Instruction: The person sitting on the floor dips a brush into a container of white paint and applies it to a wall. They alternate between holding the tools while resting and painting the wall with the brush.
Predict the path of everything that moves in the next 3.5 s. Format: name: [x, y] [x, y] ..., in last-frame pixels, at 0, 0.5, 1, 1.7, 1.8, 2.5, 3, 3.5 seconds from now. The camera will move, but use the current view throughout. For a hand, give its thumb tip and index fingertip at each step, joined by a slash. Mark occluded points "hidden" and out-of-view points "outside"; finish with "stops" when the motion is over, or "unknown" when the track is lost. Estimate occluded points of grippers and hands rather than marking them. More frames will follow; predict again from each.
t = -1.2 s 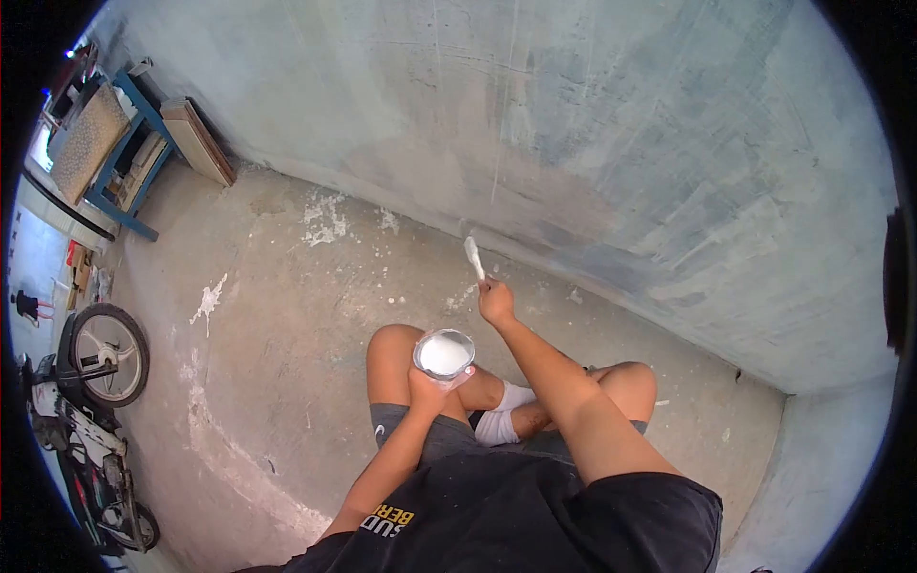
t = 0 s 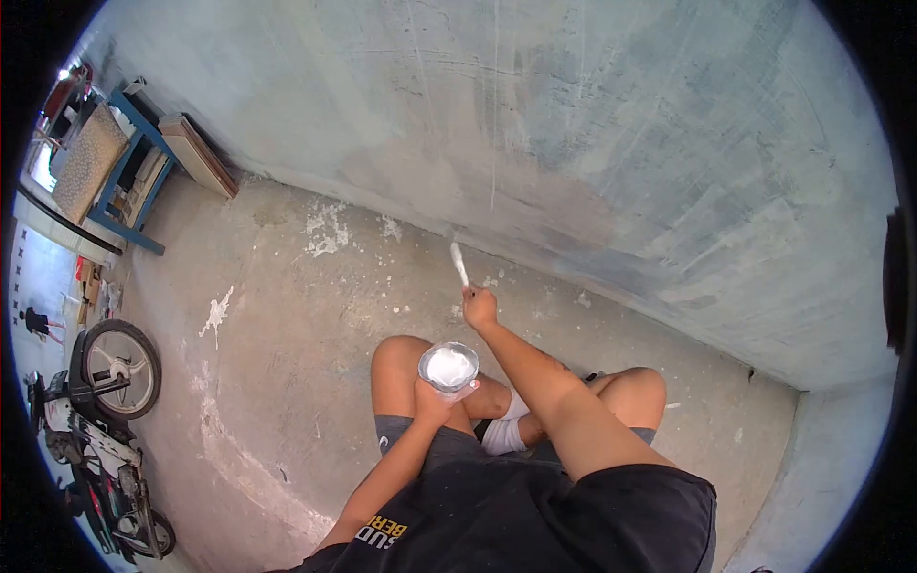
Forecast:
paintbrush with white-coated bristles: [460, 265] [489, 293] [525, 280] [492, 267] [524, 270] [510, 242] [509, 252] [562, 337]
right hand: [463, 290]/[463, 289] [495, 318]/[496, 317] [524, 305]/[521, 312] [491, 296]/[489, 308] [519, 296]/[513, 308] [514, 279]/[521, 264] [523, 307]/[521, 273] [582, 375]/[579, 354]

